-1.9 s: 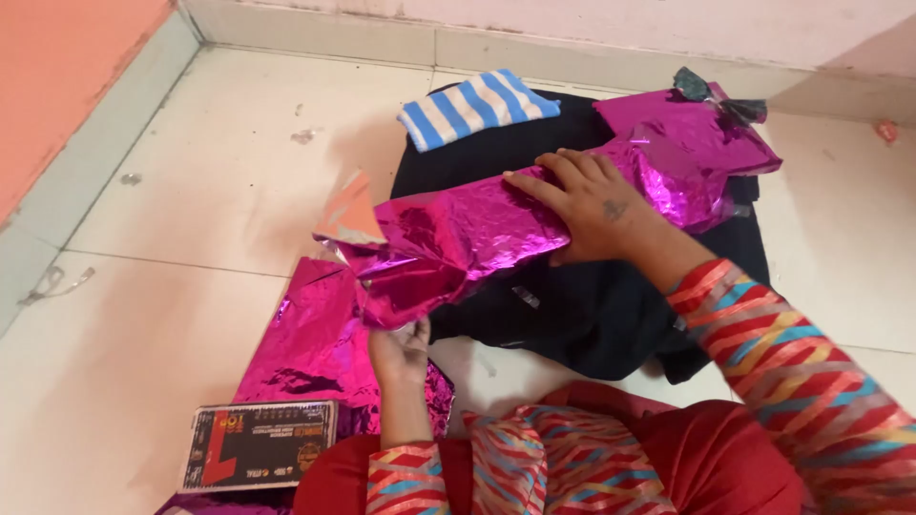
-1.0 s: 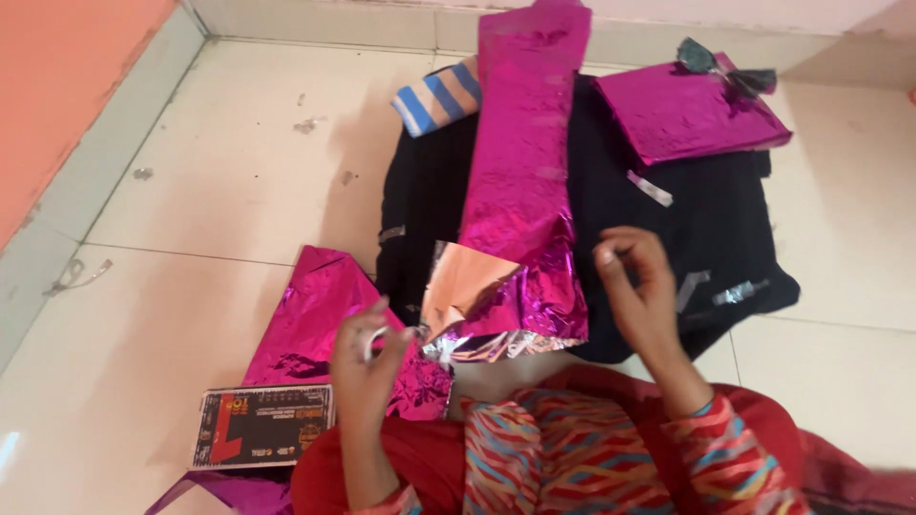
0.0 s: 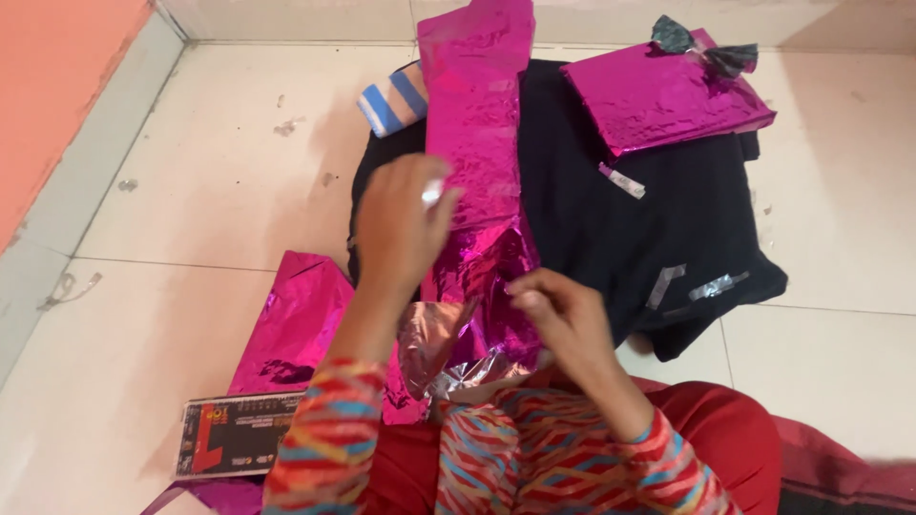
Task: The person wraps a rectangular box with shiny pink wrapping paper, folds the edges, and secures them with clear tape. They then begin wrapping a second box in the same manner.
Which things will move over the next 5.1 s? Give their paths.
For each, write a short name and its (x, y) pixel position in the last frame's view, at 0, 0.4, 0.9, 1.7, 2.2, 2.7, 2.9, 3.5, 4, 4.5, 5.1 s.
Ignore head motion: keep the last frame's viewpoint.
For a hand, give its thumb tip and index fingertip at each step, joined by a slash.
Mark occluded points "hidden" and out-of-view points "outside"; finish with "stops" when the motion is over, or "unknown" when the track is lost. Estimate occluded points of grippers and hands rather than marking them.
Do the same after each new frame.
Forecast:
long box wrapped in shiny pink paper: (474, 150) (475, 125) (476, 136) (476, 151) (470, 174) (470, 165) (470, 138) (460, 151) (460, 161) (450, 162) (445, 150)
small roll of clear tape: (432, 192) (487, 189) (477, 191) hidden hidden (402, 272) (418, 250) hidden hidden hidden hidden
left hand: (460, 195)/(444, 177) (519, 187)/(501, 175) (508, 182)/(489, 176) (486, 358)/(487, 349) (472, 402)/(461, 388) (440, 265)/(416, 262) (455, 243)/(430, 242) (463, 347)/(478, 320) (488, 389)/(486, 380) (469, 309)/(467, 308) (485, 245)/(468, 209)
right hand: (518, 290)/(515, 295) (505, 304)/(518, 327) (551, 274)/(541, 257) (542, 280)/(538, 285) (541, 283)/(542, 277) (517, 260)/(519, 213) (543, 224)/(533, 192) (553, 282)/(561, 237) (557, 259)/(555, 252) (570, 248)/(544, 232) (546, 265)/(549, 246)

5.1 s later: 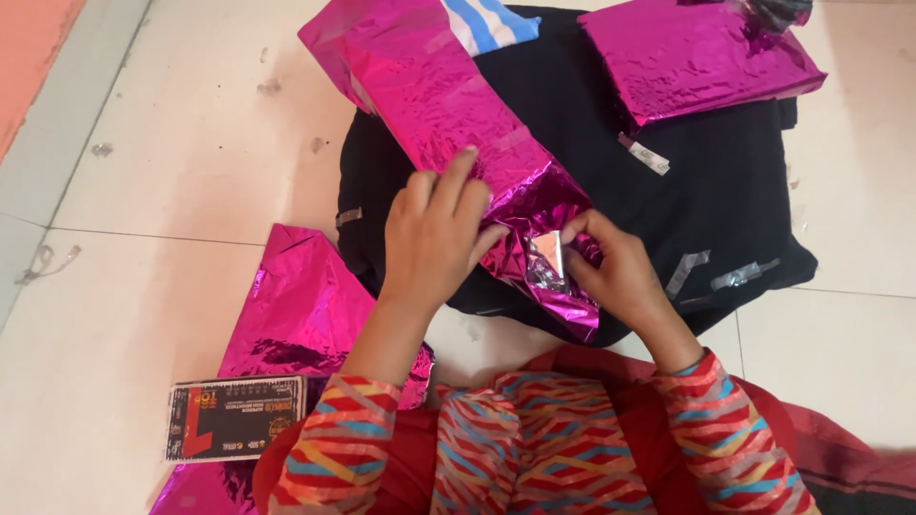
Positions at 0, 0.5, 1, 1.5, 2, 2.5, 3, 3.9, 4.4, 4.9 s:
left hand: (497, 232)/(478, 194) (496, 229)/(473, 193) (491, 229)/(477, 180) (498, 231)/(478, 185) (495, 230)/(483, 181) (494, 229)/(482, 180) (494, 227)/(478, 184) (511, 225)/(482, 177) stops
right hand: (564, 252)/(568, 232) (665, 222)/(663, 190) (498, 300)/(537, 260) (574, 313)/(589, 305) (547, 249)/(602, 199) (544, 334)/(535, 325) (501, 296)/(518, 234) (628, 257)/(612, 246) (551, 297)/(524, 290) (591, 353)/(570, 322)

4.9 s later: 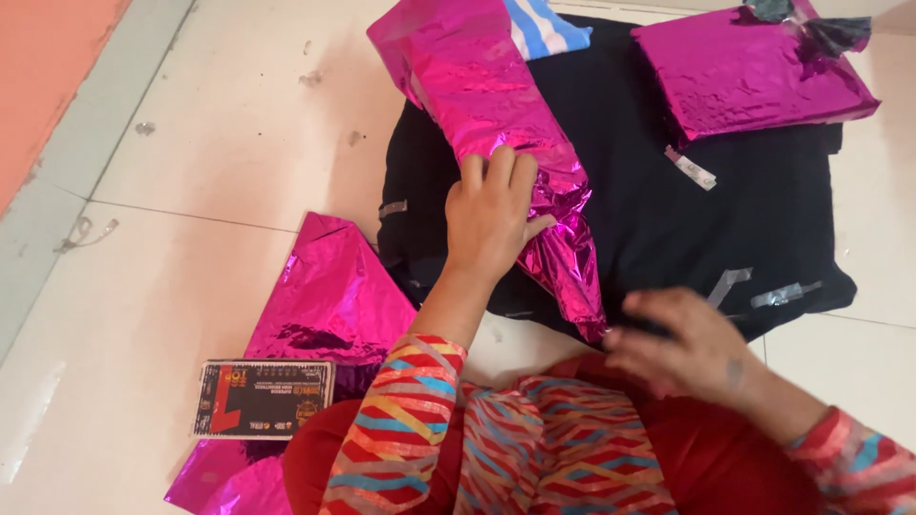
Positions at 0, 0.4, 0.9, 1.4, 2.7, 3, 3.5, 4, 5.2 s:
long box wrapped in shiny pink paper: (497, 114) (497, 112) (494, 110) (484, 99) (483, 107) (487, 104) (490, 99) stops
small roll of clear tape: hidden hidden hidden (469, 205) (498, 238) (507, 230) (512, 217) (498, 207) (508, 195)
left hand: (547, 223)/(526, 169) (548, 221)/(527, 168) (534, 210)/(529, 172) (522, 214)/(480, 188) (544, 240)/(517, 197) (541, 239)/(522, 180) (536, 229)/(517, 179) (530, 219)/(507, 168) (520, 203)/(503, 168)
right hand: (621, 358)/(605, 325) (581, 300)/(547, 284) (571, 257)/(559, 239) (539, 208)/(544, 179) (512, 178)/(522, 149) (522, 164)/(523, 145) (537, 162)/(533, 130) (521, 140)/(537, 119) (526, 120)/(530, 124)

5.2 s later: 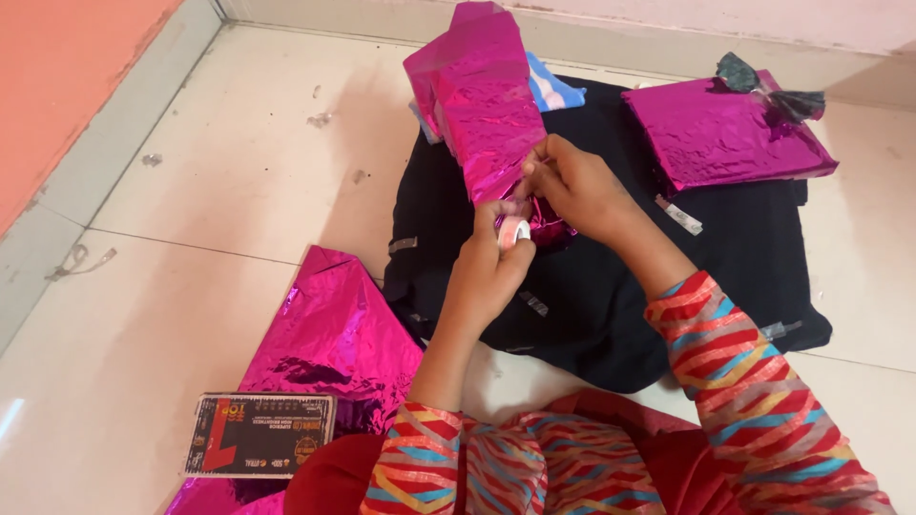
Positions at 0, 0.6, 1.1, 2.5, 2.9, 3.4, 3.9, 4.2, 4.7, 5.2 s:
long box wrapped in shiny pink paper: (498, 140) (495, 139) (496, 139) (495, 138) (496, 142) (498, 147) (501, 142) (494, 140) (512, 144) (524, 140)
small roll of clear tape: (512, 233) (534, 225) (549, 229) (531, 233) (535, 252) (527, 267) (539, 273) (539, 275) (518, 278) (513, 286)
left hand: (524, 241)/(507, 208) (542, 243)/(523, 189) (552, 243)/(534, 195) (538, 239)/(525, 195) (540, 263)/(524, 218) (534, 281)/(524, 230) (541, 291)/(528, 230) (540, 294)/(526, 234) (527, 293)/(499, 233) (532, 303)/(499, 268)
right hand: (531, 166)/(534, 170) (518, 151)/(527, 148) (510, 161)/(520, 155) (532, 207)/(505, 165) (528, 208)/(508, 172) (535, 196)/(508, 170) (519, 189)/(506, 134) (522, 171)/(511, 125) (691, 212)/(696, 202) (678, 224)/(689, 225)

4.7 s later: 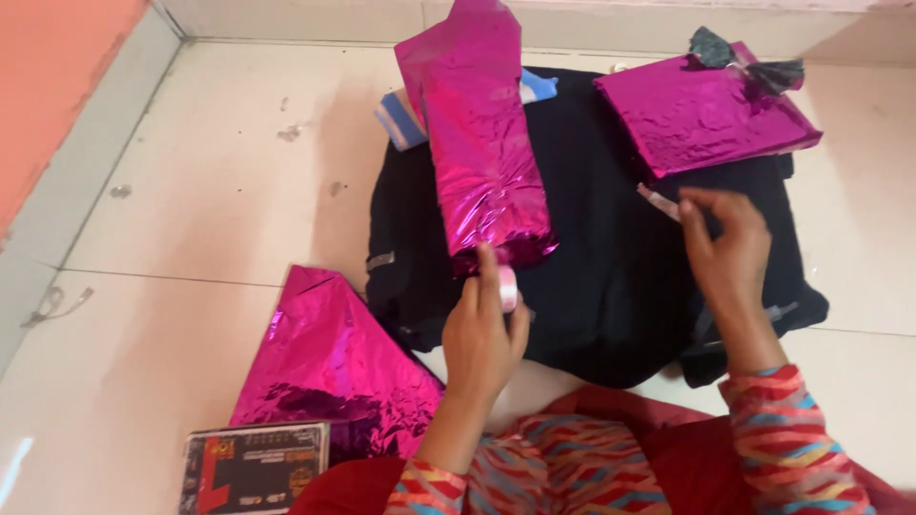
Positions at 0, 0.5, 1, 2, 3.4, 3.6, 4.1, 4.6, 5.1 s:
small roll of clear tape: (507, 288) (503, 294) (520, 278) hidden (444, 280) (443, 277) (472, 294) (503, 326) (445, 320)
small blade in white paper: (660, 202) (661, 207) (555, 264) (525, 258) (558, 279) (546, 261) (641, 223) stops
left hand: (517, 301)/(482, 243) (523, 311)/(487, 277) (525, 273)/(509, 270) (515, 283)/(510, 284) (443, 272)/(433, 261) (445, 272)/(434, 263) (464, 306)/(462, 299) (505, 355)/(503, 346) (499, 347)/(508, 340)
right hand: (679, 203)/(683, 193) (667, 215)/(679, 214) (577, 278)/(582, 245) (535, 276)/(532, 262) (561, 280)/(519, 277) (552, 273)/(509, 260) (635, 245)/(633, 227) (509, 355)/(512, 335) (501, 341)/(503, 331)

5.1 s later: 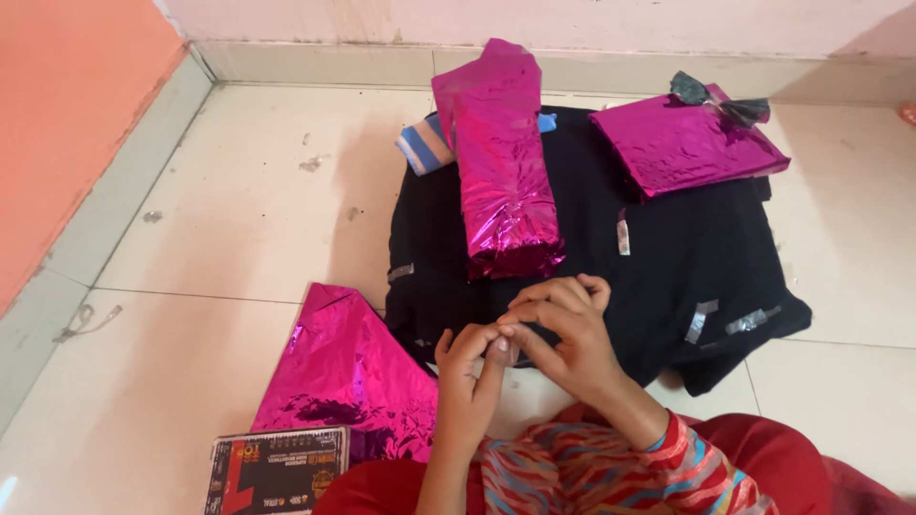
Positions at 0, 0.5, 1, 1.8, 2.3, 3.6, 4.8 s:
long box wrapped in shiny pink paper: (505, 179) (498, 179) (475, 177) (543, 191) (513, 178) (508, 178) (499, 174)
small roll of clear tape: (454, 318) (407, 317) (392, 318) (438, 304) (472, 310) (514, 182) (505, 179)
left hand: (505, 339)/(512, 334) (392, 319)/(402, 304) (374, 321)/(376, 303) (446, 312)/(432, 290) (484, 312)/(475, 295) (523, 262)/(528, 197) (524, 240)/(522, 185)
right hand: (508, 331)/(509, 322) (466, 221)/(542, 149) (460, 243)/(499, 140) (611, 224)/(601, 207) (624, 263)/(629, 215) (601, 259)/(632, 216) (574, 373)/(573, 365)

